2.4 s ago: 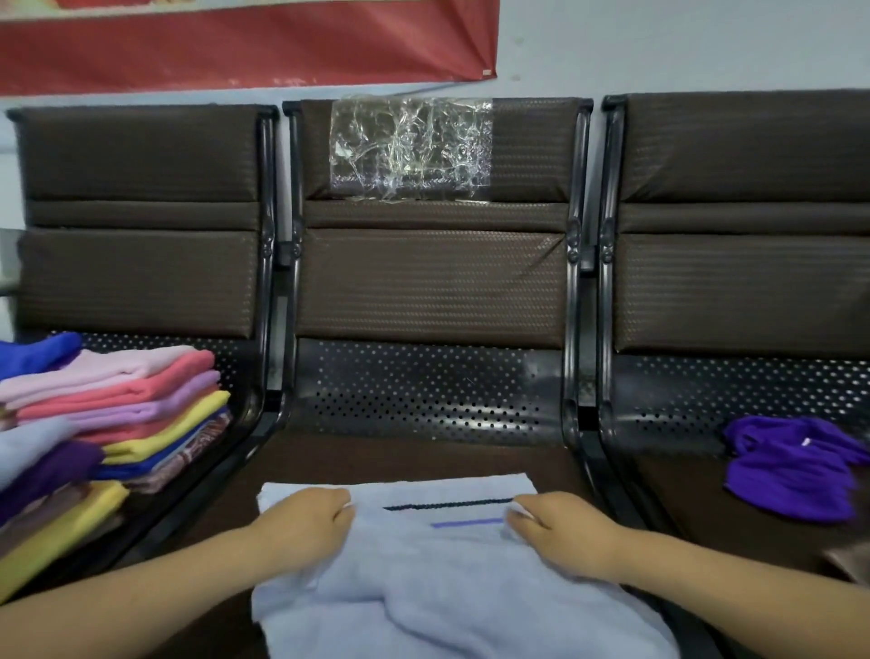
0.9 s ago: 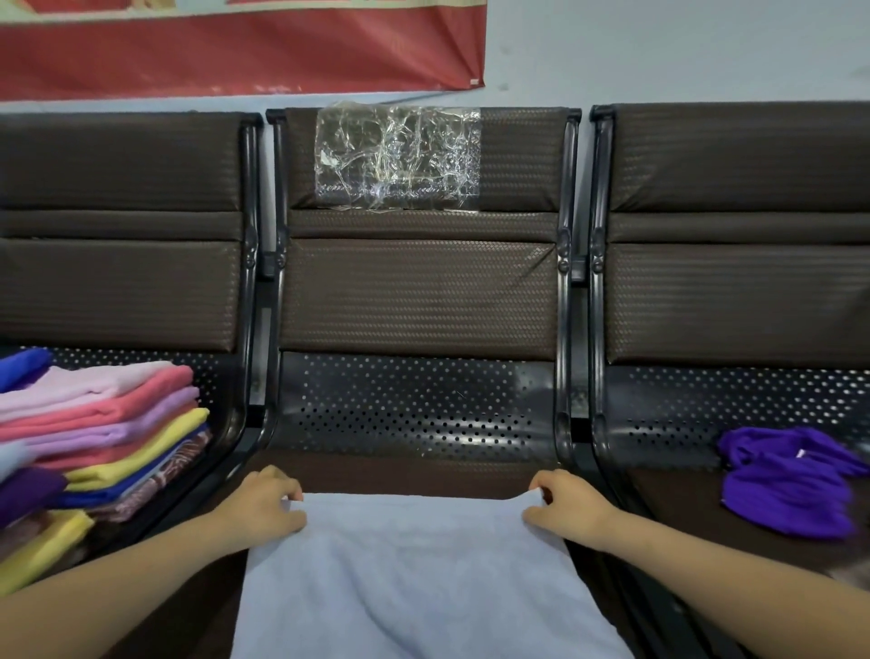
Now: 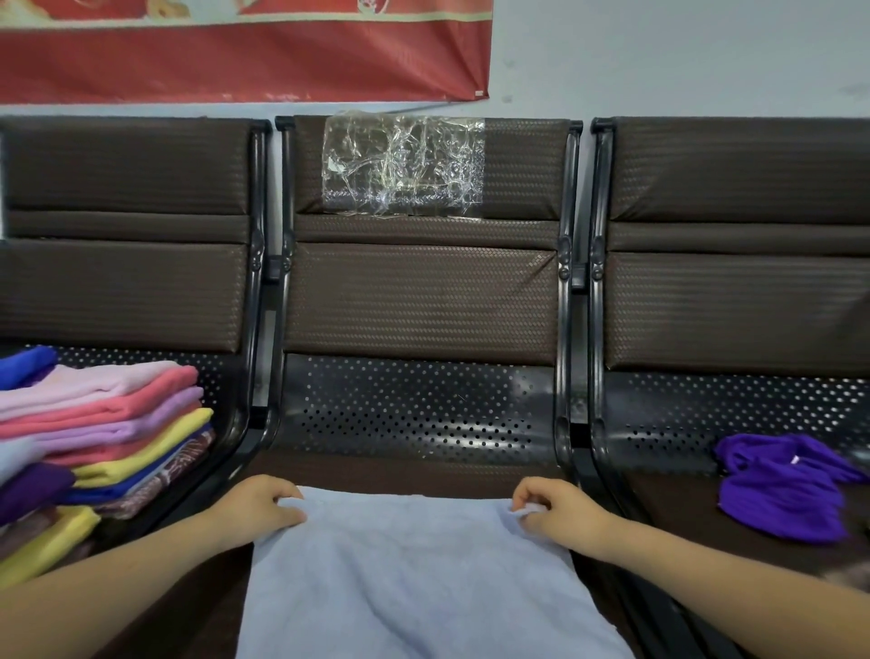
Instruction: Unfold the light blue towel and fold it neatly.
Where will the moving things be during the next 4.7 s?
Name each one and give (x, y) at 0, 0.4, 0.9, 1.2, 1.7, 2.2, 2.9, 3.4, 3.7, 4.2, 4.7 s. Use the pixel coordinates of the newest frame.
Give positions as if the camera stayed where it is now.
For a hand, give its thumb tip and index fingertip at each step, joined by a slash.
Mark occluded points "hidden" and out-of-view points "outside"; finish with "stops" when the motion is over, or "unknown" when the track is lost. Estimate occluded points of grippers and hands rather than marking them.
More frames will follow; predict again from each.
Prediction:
light blue striped towel: (424, 577) (423, 577) (393, 393) (402, 345) (408, 540) (413, 567) (414, 591) (405, 589) (406, 593) (422, 600) (428, 585)
left hand: (303, 514)/(304, 519) (293, 508)/(286, 528) (219, 262)/(216, 292) (129, 167)/(143, 220) (254, 397)/(253, 404) (289, 438)/(298, 423) (447, 585)/(450, 570) outside/(445, 619) outside/(444, 617) outside/(448, 625) (412, 603)/(407, 607)
right hand: (523, 517)/(518, 516) (513, 511)/(539, 518) (567, 264)/(565, 284) (605, 178)/(591, 216) (548, 380)/(543, 390) (533, 449)/(536, 441) (536, 571)/(555, 556) (541, 578)/(542, 571) outside/(572, 650) outside (533, 484)/(554, 516)

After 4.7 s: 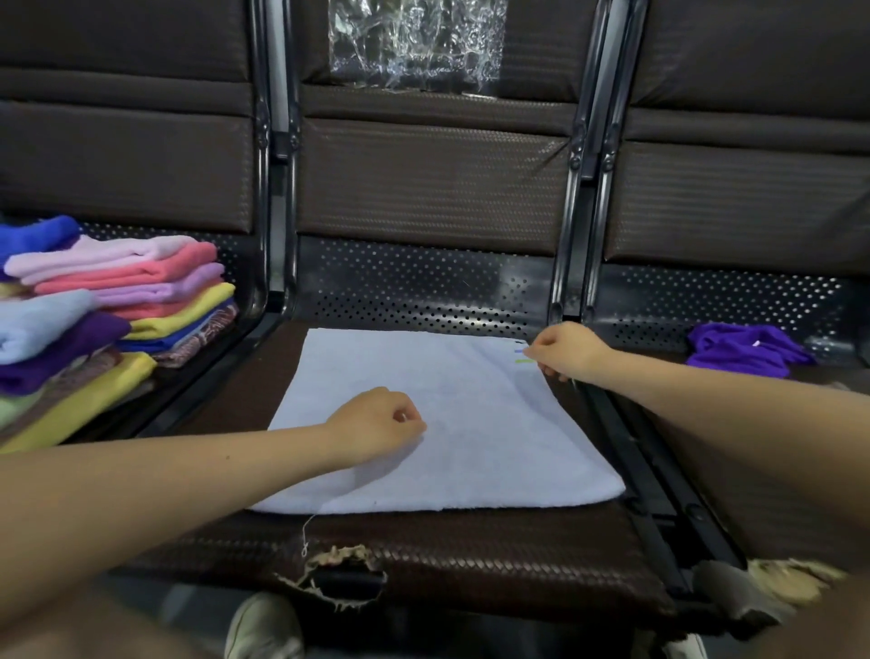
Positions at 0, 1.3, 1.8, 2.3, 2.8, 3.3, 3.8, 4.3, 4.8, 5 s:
light blue striped towel: (435, 419) (421, 415) (422, 398) (425, 393) (435, 439) (426, 429) (418, 430) (450, 410) (428, 412) (438, 413)
left hand: (425, 422)/(420, 427) (413, 454)/(403, 460) (396, 415)/(376, 414) (323, 388)/(296, 410) (318, 370)/(317, 383) (298, 395)/(284, 389) (311, 416)/(295, 410) (322, 399)/(319, 420) (406, 378)/(396, 383) (436, 387)/(427, 389)
right hand: (527, 346)/(542, 370) (450, 507)/(441, 479) (497, 437)/(515, 442) (542, 403)/(585, 421) (539, 373)/(557, 397) (543, 410)/(577, 419) (509, 390)/(521, 412) (523, 316)/(522, 326) (490, 386)/(496, 388) (493, 404)/(507, 408)

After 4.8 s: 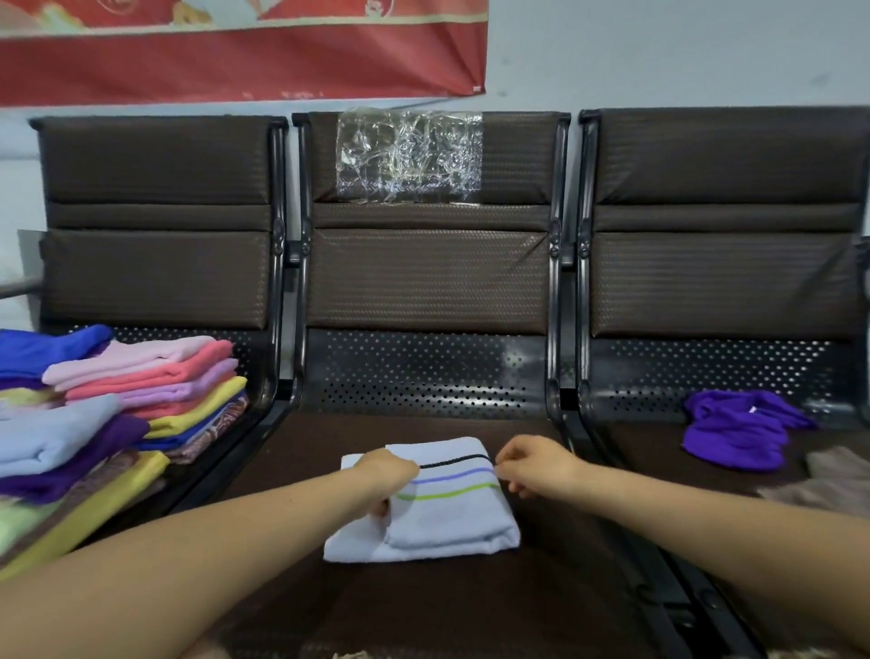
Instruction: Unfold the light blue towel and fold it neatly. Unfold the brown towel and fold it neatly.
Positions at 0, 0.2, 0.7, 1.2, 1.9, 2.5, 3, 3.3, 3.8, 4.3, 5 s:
light blue striped towel: (432, 500) (436, 504) (415, 493) (413, 506) (398, 464) (94, 421) (56, 415) stops
brown towel: (826, 485) (826, 485) (826, 485) (826, 485) (826, 485) (826, 485) (826, 485) (826, 485) outside (745, 446) (406, 394)
left hand: (411, 463)/(402, 469) (441, 471)/(432, 474) (399, 432)/(403, 428) (380, 491)/(368, 494) (332, 429)/(329, 431) outside (239, 366)/(228, 387) (512, 399)/(507, 417) (660, 478)/(667, 488) (658, 302)/(659, 312) (366, 270)/(380, 290)
right hand: (493, 468)/(499, 470) (498, 487)/(512, 490) (464, 469)/(495, 487) (464, 490)/(487, 495) (371, 458)/(368, 462) (43, 420)/(78, 426) (351, 398)/(352, 423) (564, 416)/(564, 432) (851, 538)/outside (693, 349)/(703, 378) (458, 392)/(460, 404)

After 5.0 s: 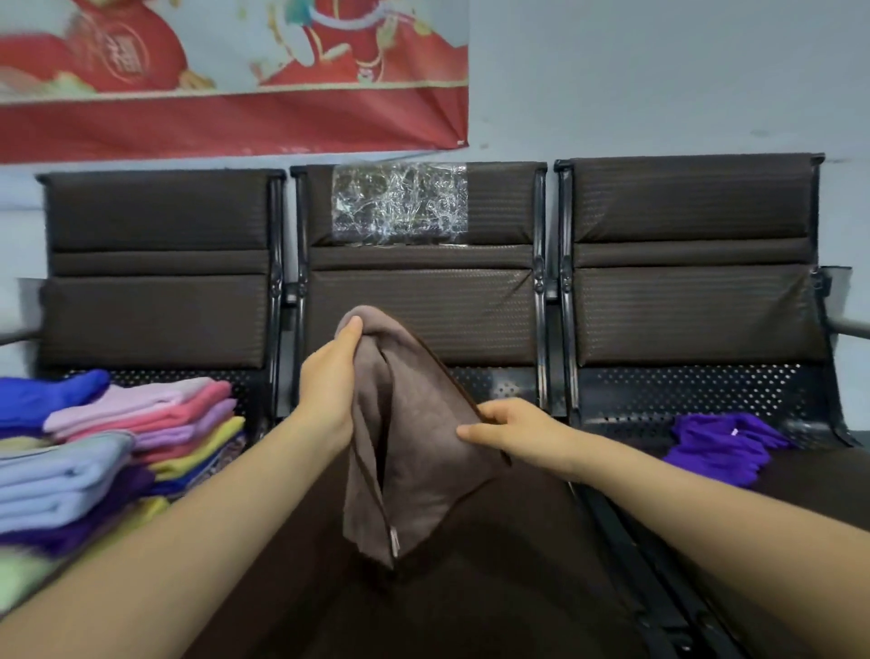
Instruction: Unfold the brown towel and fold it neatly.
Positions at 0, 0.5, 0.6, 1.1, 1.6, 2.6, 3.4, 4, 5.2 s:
brown towel: (408, 435) (403, 454) (407, 461) (444, 548) (421, 543) (442, 538) (443, 550) (448, 544) (429, 563)
left hand: (365, 317)/(378, 334) (279, 336)/(304, 344) (291, 346)/(312, 362) (351, 447)/(354, 454) (398, 470)/(403, 475) (350, 525)/(351, 538) (354, 513)/(347, 518) (378, 530)/(369, 498) (368, 531)/(365, 539)
right hand: (454, 428)/(456, 440) (519, 363)/(503, 373) (526, 353)/(505, 365) (520, 438)/(522, 447) (452, 542)/(456, 529) (523, 508)/(521, 521) (515, 503)/(523, 519) (512, 534)/(556, 541) (449, 500)/(446, 512)

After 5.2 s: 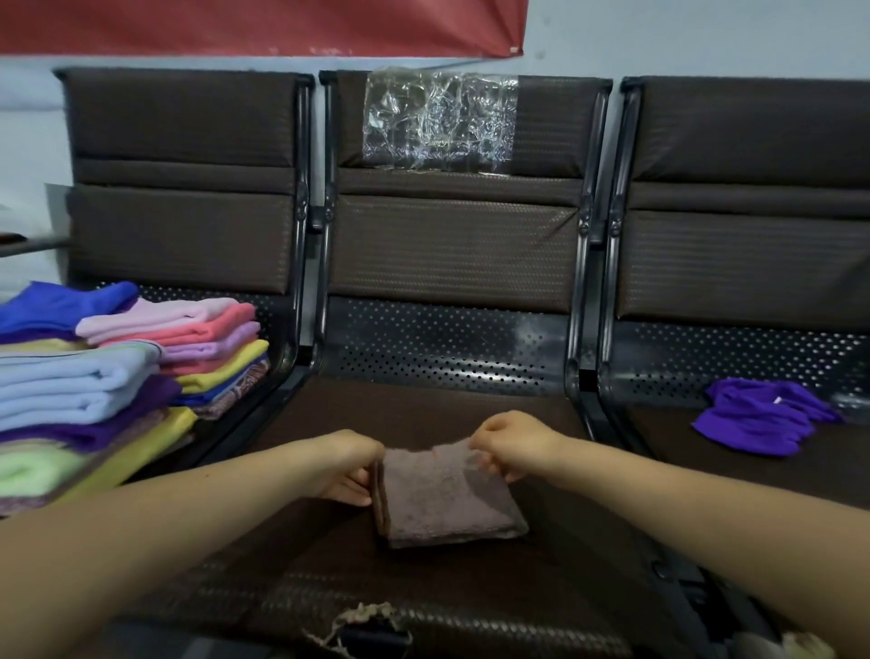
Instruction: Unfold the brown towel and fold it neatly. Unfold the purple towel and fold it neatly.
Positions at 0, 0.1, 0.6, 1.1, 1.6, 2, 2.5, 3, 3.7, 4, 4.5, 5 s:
brown towel: (446, 495) (449, 494) (438, 451) (82, 255) (56, 362) (69, 358) stops
purple towel: (764, 416) (764, 416) (764, 416) (764, 416) (764, 416) (764, 416) (769, 394) (687, 381) (472, 388) (474, 397) (516, 423) (468, 427)
left hand: (387, 459)/(383, 466) (395, 462)/(385, 469) (426, 430)/(437, 451) outside/(1, 262) outside (348, 363)/(349, 363) (604, 421)/(601, 427) (543, 380)/(549, 391) (465, 275)/(471, 283) (449, 353)/(419, 377) (397, 353)/(376, 374) (307, 286)/(330, 297)
right hand: (471, 437)/(467, 449) (491, 443)/(494, 452) (439, 440)/(433, 429) (80, 249)/(73, 237) (128, 351)/(139, 362) (452, 389)/(449, 400) (697, 424)/(730, 423) (669, 363)/(666, 375) (519, 230)/(524, 248) (563, 233)/(558, 256) (627, 241)/(607, 273) (611, 300)/(580, 315)

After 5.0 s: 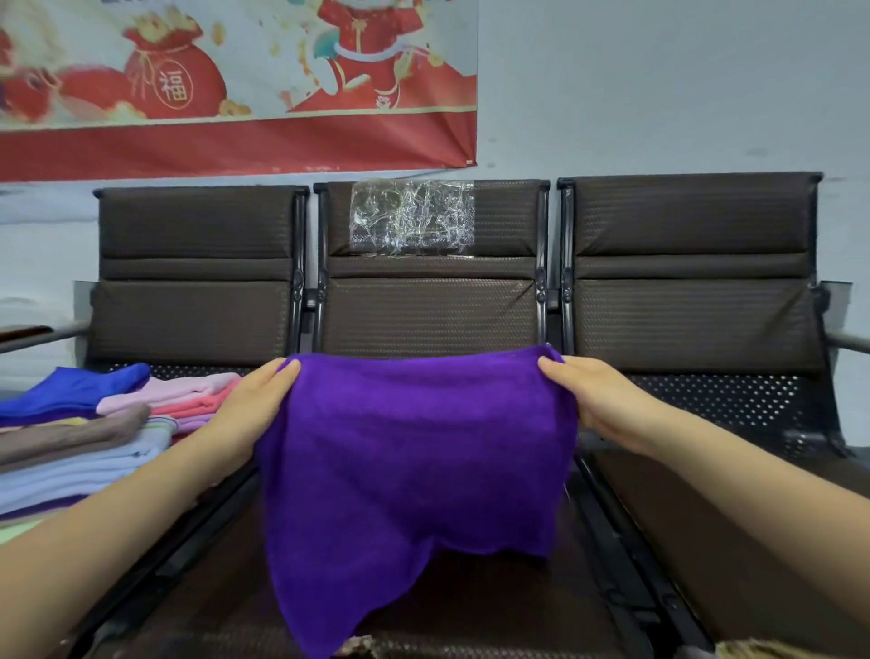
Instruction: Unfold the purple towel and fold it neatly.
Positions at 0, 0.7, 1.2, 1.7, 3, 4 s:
purple towel: (415, 462) (438, 529) (437, 566) (432, 545) (433, 510) (429, 544)
left hand: (300, 362)/(318, 370) (347, 414)/(348, 410) (408, 506)/(407, 495) (425, 607)/(412, 579) (315, 464)/(323, 481) (313, 483)/(312, 493)
right hand: (534, 361)/(514, 374) (532, 410)/(528, 422) (431, 563)/(439, 555) (426, 583)/(433, 586) (527, 476)/(529, 488) (509, 478)/(523, 482)

